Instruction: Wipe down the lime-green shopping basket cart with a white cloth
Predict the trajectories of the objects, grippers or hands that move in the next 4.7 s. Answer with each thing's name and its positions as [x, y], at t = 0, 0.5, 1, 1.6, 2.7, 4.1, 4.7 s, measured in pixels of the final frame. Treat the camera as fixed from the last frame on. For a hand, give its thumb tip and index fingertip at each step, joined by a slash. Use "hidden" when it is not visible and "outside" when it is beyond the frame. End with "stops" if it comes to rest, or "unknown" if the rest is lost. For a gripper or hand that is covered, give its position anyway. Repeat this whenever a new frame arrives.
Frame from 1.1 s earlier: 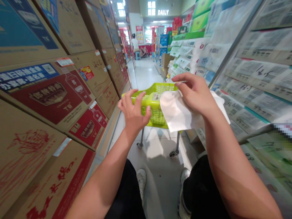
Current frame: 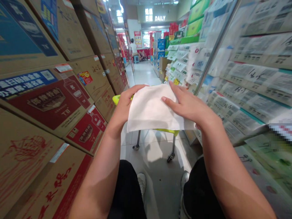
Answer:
lime-green shopping cart: [153, 113] [156, 111] [158, 109] [163, 106] [155, 110] [158, 109] [163, 113]
white cloth: [155, 109] [150, 111] [158, 113] [171, 108] [153, 108] [164, 123] [161, 117]
left hand: [146, 96]/[148, 90] [123, 95]/[125, 89] [125, 103]/[129, 103] [155, 116]/[147, 102] [123, 99]/[119, 96] [139, 114]/[140, 110] [137, 110]/[141, 103]
right hand: [163, 98]/[168, 84] [154, 105]/[156, 97] [147, 102]/[153, 102] [160, 98]/[163, 101] [144, 117]/[146, 109] [154, 115]/[166, 113] [158, 118]/[162, 111]

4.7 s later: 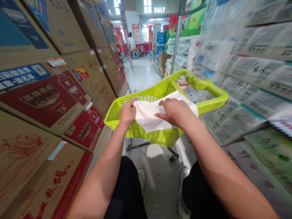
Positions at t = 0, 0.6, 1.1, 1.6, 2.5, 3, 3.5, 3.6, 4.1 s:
lime-green shopping cart: [162, 109] [160, 106] [161, 104] [158, 104] [161, 102] [161, 100] [163, 102] [164, 103] [167, 102]
white cloth: [160, 114] [163, 120] [160, 118] [182, 108] [160, 118] [162, 114] [154, 123] [154, 123] [161, 120]
left hand: [135, 106]/[139, 100] [139, 110]/[139, 111] [136, 109]/[134, 114] [129, 111]/[129, 115] [139, 111]/[141, 111] [137, 113]/[140, 115] [133, 108]/[133, 112] [134, 108]/[133, 112] [138, 109]/[138, 114]
right hand: [156, 114]/[161, 107] [160, 109]/[166, 112] [152, 117]/[159, 114] [176, 101]/[180, 102] [146, 114]/[150, 116] [155, 109]/[159, 112] [145, 113]/[151, 116] [147, 112]/[152, 116] [159, 106]/[163, 110]

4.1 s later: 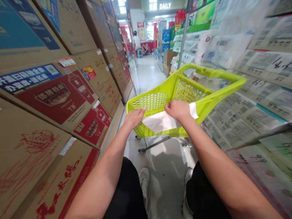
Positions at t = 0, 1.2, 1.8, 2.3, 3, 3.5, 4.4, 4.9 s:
white cloth: [168, 120] [174, 115] [172, 118] [174, 116] [175, 117] [161, 122] [156, 125] [176, 118]
right hand: [165, 105]/[170, 109] [161, 109]/[169, 112] [161, 110]/[166, 113] [158, 110]/[162, 112] [160, 116]/[165, 113] [144, 122]/[149, 119] [138, 124]/[140, 123] [164, 114]/[167, 115]

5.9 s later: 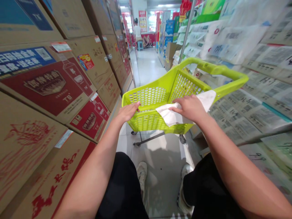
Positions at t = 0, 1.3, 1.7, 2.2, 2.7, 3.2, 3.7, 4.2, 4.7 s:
white cloth: [183, 109] [165, 116] [187, 110] [161, 116] [186, 109] [162, 115] [173, 112] [188, 105] [165, 114]
left hand: [139, 102]/[141, 106] [143, 104]/[142, 110] [142, 105]/[140, 111] [142, 107]/[142, 110] [140, 107]/[140, 109] [139, 106]/[138, 109] [145, 107]/[145, 111] [140, 107]/[142, 109] [141, 107]/[141, 111]
right hand: [168, 108]/[173, 104] [150, 110]/[160, 112] [175, 99]/[182, 103] [145, 113]/[152, 113] [174, 98]/[179, 100] [152, 113]/[156, 110] [160, 108]/[164, 108] [179, 96]/[181, 99] [159, 106]/[163, 109]

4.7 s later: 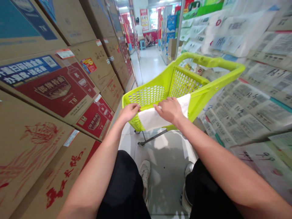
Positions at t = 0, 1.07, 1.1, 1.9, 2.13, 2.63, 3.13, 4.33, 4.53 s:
lime-green shopping cart: [172, 92] [171, 93] [171, 94] [173, 93] [172, 93] [172, 94] [171, 94] [163, 94] [159, 93]
white cloth: [163, 113] [170, 111] [168, 112] [161, 118] [182, 105] [166, 111] [178, 107] [170, 108] [168, 108]
left hand: [140, 106]/[140, 110] [141, 107]/[142, 111] [141, 107]/[142, 112] [143, 108]/[143, 112] [138, 105]/[139, 109] [139, 107]/[139, 111] [140, 107]/[141, 110] [141, 101]/[146, 101] [152, 102]/[155, 101]
right hand: [156, 105]/[162, 108] [160, 103]/[164, 107] [157, 106]/[162, 108] [149, 110]/[155, 111] [173, 95]/[176, 99] [155, 106]/[162, 107] [163, 97]/[167, 100] [159, 104]/[162, 99] [157, 107]/[159, 104]

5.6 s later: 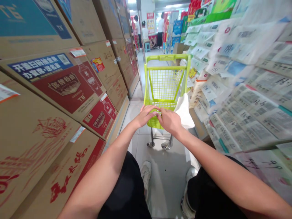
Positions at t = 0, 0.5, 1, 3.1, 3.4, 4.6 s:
white cloth: [182, 113] [177, 115] [171, 114] [160, 120] [163, 121] [160, 123]
left hand: [156, 112]/[160, 110] [166, 118]/[168, 115] [160, 110]/[160, 104] [148, 110]/[150, 104] [150, 109]/[148, 104] [152, 113]/[151, 106]
right hand: [157, 114]/[160, 113] [175, 111]/[177, 114] [168, 107]/[170, 109] [156, 120]/[159, 120] [162, 121]/[165, 121] [152, 122]/[151, 120]

